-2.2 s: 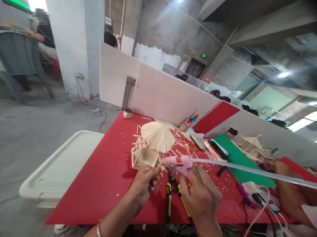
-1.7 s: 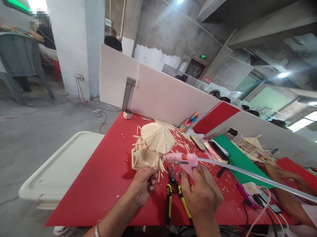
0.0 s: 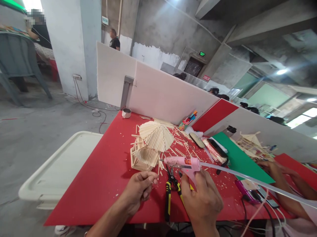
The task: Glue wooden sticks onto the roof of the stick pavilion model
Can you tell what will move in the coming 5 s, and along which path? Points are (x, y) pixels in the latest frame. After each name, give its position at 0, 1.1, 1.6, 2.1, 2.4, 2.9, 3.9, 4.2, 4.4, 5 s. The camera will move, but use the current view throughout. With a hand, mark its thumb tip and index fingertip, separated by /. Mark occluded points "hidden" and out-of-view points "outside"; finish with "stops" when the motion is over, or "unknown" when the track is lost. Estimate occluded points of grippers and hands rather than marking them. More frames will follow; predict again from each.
left hand: (156, 175)/(154, 179) (159, 167)/(154, 169) (157, 169)/(155, 169) (158, 169)/(155, 169) (158, 168)/(157, 169) (156, 171)/(158, 167) (156, 166)/(159, 165) stops
right hand: (187, 171)/(193, 170) (185, 171)/(188, 165) (185, 170)/(190, 169) stops

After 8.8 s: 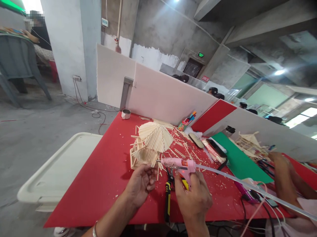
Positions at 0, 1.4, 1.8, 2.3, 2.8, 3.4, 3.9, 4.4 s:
pink hot glue gun: (183, 165) (206, 180) stops
short wooden stick: (154, 167) (152, 183) (151, 183) (162, 186) (167, 187) (172, 180) (182, 175) (184, 177)
yellow and black cutting pliers: (171, 184) (171, 184) (171, 184) (171, 184) (171, 184) (171, 182) (185, 187) (185, 192)
left hand: (152, 167)/(154, 168) (148, 176)/(147, 180) (148, 181)/(146, 187) (163, 189)/(160, 194) (172, 191)/(167, 187) (177, 183)/(170, 178) (188, 179)/(178, 171) (190, 182)/(179, 173)
right hand: (180, 171)/(187, 171) (163, 176)/(161, 177) (160, 179)/(157, 182) (169, 180)/(166, 174) (184, 193)/(185, 183) (172, 200)/(183, 182) (210, 204)/(183, 195) outside/(185, 211)

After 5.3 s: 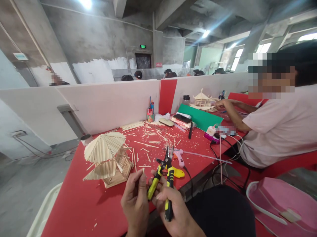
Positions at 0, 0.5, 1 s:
yellow and black cutting pliers: (165, 170) (158, 181) (155, 182)
right hand: (159, 197)/(154, 184) (155, 209)/(155, 181) (155, 212)/(154, 178)

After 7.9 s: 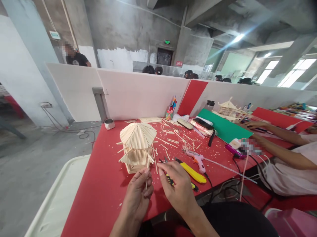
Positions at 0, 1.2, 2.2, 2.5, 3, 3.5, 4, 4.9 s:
short wooden stick: (147, 181) (147, 169) (153, 177) (166, 172) (172, 165) (176, 164) (177, 167) (176, 172)
yellow and black cutting pliers: (171, 176) (179, 172) (179, 172) (179, 172) (203, 163) (193, 181) (190, 182) (192, 185)
left hand: (150, 170)/(146, 172) (146, 168)/(146, 167) (153, 178)/(152, 181) (167, 175)/(165, 178) (174, 168)/(169, 172) (177, 167)/(173, 169) (177, 170)/(176, 175) (180, 171)/(175, 179)
right hand: (163, 172)/(157, 165) (155, 170)/(146, 158) (187, 174)/(186, 167) (170, 195)/(179, 172) (206, 181)/(185, 184) (197, 213)/(186, 177) (195, 209)/(184, 176) (201, 213)/(185, 183)

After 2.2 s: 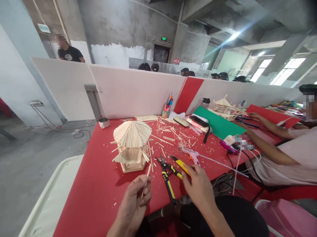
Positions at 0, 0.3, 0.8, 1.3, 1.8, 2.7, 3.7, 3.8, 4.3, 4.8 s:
short wooden stick: (147, 176) (160, 170) (166, 163) (170, 162) (171, 165) (171, 170) (164, 167) (164, 170) (159, 172) (146, 169)
yellow and black cutting pliers: (168, 170) (168, 170) (196, 161) (186, 179) (184, 180) (187, 183) (189, 174) (177, 169) (168, 169) (168, 169)
left hand: (148, 177)/(147, 181) (162, 174)/(160, 177) (169, 166)/(164, 170) (171, 166)/(168, 167) (171, 169)/(171, 173) (175, 169)/(170, 177) (169, 167)/(164, 167) (169, 168)/(165, 169) (160, 175)/(154, 173) (149, 171)/(148, 176)
right hand: (182, 172)/(181, 165) (165, 193)/(174, 169) (200, 178)/(180, 182) (191, 209)/(181, 174) (190, 205)/(179, 174) (195, 209)/(179, 181) (189, 193)/(181, 178) (181, 183)/(182, 165) (189, 165)/(188, 161) (195, 158)/(194, 161)

